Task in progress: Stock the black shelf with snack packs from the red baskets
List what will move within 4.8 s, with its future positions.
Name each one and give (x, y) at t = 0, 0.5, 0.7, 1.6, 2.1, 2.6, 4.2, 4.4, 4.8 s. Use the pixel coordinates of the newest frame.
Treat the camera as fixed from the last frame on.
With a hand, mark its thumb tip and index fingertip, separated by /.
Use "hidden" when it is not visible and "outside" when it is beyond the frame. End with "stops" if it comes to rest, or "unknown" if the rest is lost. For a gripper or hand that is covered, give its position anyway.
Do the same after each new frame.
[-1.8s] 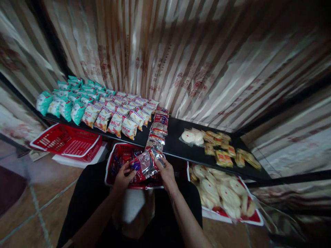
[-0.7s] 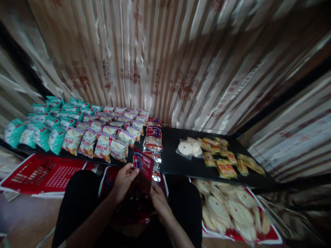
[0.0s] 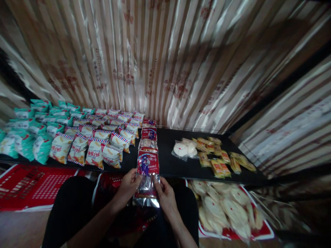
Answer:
red and silver snack pack: (148, 176) (146, 168) (143, 163) (152, 147) (148, 147) stops
left hand: (144, 175)/(144, 173) (145, 171)/(145, 168) (146, 173)/(146, 169) (147, 163)/(148, 156) (144, 162)/(146, 156) (136, 175)/(142, 172) unknown
right hand: (155, 179)/(152, 179) (150, 173)/(150, 167) (149, 172)/(144, 170) (156, 148)/(161, 141) (151, 149)/(152, 143) (153, 161)/(151, 156) (132, 195)/(134, 195) (131, 201)/(131, 198) (121, 216)/(124, 199)

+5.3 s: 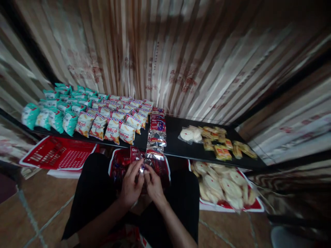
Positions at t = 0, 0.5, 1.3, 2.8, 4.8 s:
red and silver snack pack: (138, 164) (154, 168) (164, 126) (159, 115) (159, 112)
left hand: (141, 173)/(143, 161) (146, 172)/(147, 168) (161, 135)/(164, 130) (162, 120)/(165, 118) (128, 167)/(131, 170)
right hand: (145, 171)/(142, 166) (162, 165)/(158, 170) (169, 125)/(168, 127) (168, 115)/(166, 114) (149, 168)/(150, 168)

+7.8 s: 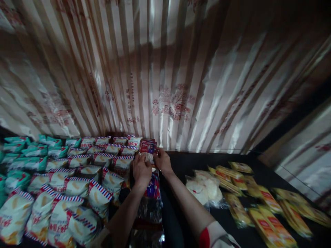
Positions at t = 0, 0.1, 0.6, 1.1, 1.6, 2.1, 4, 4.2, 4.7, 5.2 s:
left hand: (146, 161)/(145, 155) (148, 162)/(147, 155) (147, 161)/(145, 154) (147, 162)/(145, 154) (151, 198)/(156, 187) outside outside outside outside outside
right hand: (156, 154)/(154, 148) (155, 153)/(153, 149) (152, 151)/(152, 148) (153, 155)/(153, 150) (158, 189)/(154, 181) outside outside outside outside outside

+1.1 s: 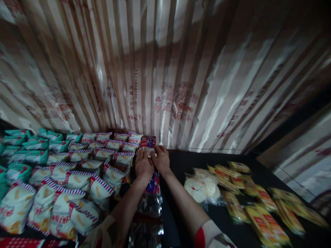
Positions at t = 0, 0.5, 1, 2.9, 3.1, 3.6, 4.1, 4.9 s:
red and silver snack pack: hidden hidden hidden hidden hidden outside outside (147, 185)
left hand: (148, 159)/(146, 151) (152, 194)/(157, 183) outside outside outside outside outside (136, 216)/(136, 197)
right hand: (154, 152)/(154, 147) (159, 185)/(155, 177) outside outside outside outside outside (156, 189)/(156, 176)

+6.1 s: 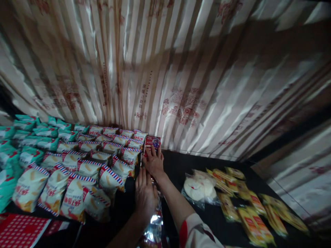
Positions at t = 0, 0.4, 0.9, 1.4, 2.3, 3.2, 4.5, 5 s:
red and silver snack pack: hidden hidden hidden hidden hidden outside (149, 201) (148, 188)
left hand: (151, 186)/(150, 173) (151, 186)/(149, 173) (150, 187)/(149, 173) outside outside outside (139, 225)/(136, 233) (142, 202)/(136, 190)
right hand: (144, 157)/(146, 148) (144, 157)/(146, 149) (151, 152)/(152, 147) outside outside outside (163, 205)/(159, 193) (159, 188)/(158, 177)

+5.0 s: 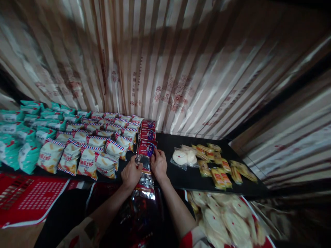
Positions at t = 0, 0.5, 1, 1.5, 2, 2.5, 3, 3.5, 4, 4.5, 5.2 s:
red and silver snack pack: hidden hidden hidden hidden hidden hidden hidden hidden hidden (119, 219) outside
left hand: (141, 164)/(136, 157) (142, 164)/(140, 154) (143, 164)/(141, 154) (144, 165)/(141, 155) (144, 165)/(143, 156) (142, 165)/(140, 154) (120, 212)/(124, 211) (121, 214)/(120, 213) (121, 203)/(121, 203) (112, 204)/(115, 208) (100, 238)/(101, 236)
right hand: (154, 156)/(154, 149) (151, 152)/(154, 145) (150, 153)/(154, 146) (140, 142)/(141, 135) (141, 142)/(142, 136) (149, 146)/(147, 141) (130, 225)/(126, 222) (127, 210)/(127, 206) unknown

